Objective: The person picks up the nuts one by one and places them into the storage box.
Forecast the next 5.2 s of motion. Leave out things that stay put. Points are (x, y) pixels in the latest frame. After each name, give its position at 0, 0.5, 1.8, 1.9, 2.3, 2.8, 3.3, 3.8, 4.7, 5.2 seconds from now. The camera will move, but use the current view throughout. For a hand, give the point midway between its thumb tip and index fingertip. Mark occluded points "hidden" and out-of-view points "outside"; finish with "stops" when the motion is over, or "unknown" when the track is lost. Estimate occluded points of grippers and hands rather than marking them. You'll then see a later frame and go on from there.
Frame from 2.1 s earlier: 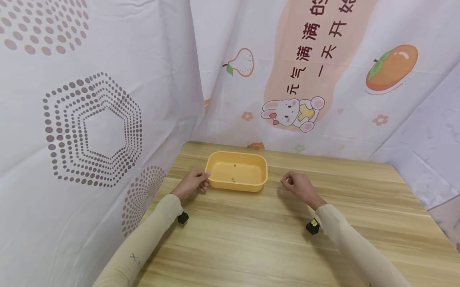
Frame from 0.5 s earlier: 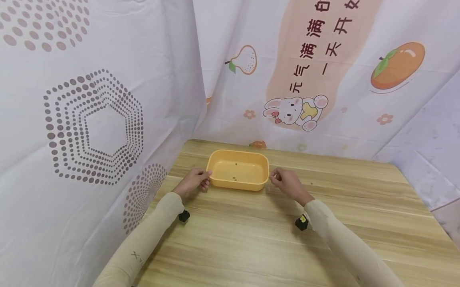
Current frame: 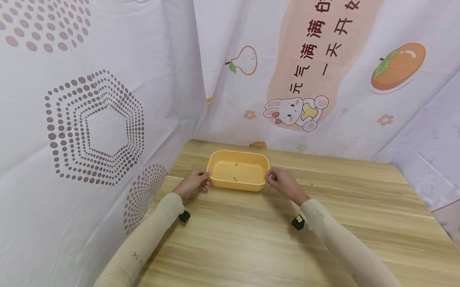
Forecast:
small metal nut: (265, 177) (264, 178) (238, 173) stops
right hand: (265, 179) (264, 179) (280, 181) (281, 182) (287, 183) (294, 185) (302, 186) (308, 186) (314, 187) (311, 184)

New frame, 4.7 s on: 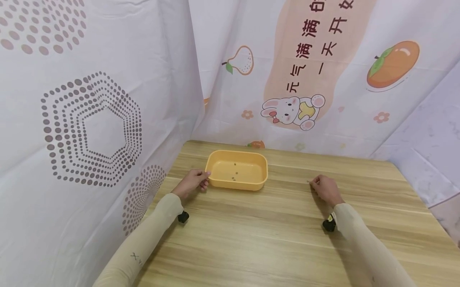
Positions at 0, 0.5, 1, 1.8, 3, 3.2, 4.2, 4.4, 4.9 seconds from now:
small metal nut: (310, 183) (308, 183) (307, 182) (305, 182) (304, 184) (303, 183) (298, 181) (298, 180) (294, 179)
right hand: (312, 185) (309, 183) (309, 182) (308, 185) (308, 184) (307, 184) (300, 182) (299, 181) (296, 179)

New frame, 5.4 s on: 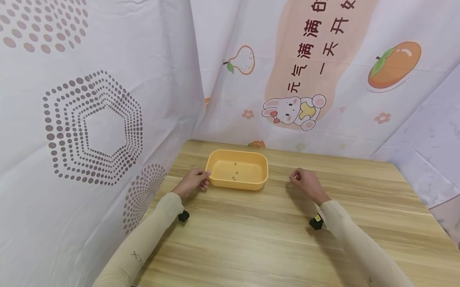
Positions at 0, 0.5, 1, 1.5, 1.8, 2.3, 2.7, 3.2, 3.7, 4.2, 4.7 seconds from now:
small metal nut: (290, 178) (288, 178) (283, 179) (281, 178) (279, 178) (275, 178) (271, 177) (267, 176) (265, 176) (265, 176) (236, 165)
right hand: (291, 179) (288, 178) (284, 179) (281, 179) (279, 179) (276, 179) (272, 178) (267, 177) stops

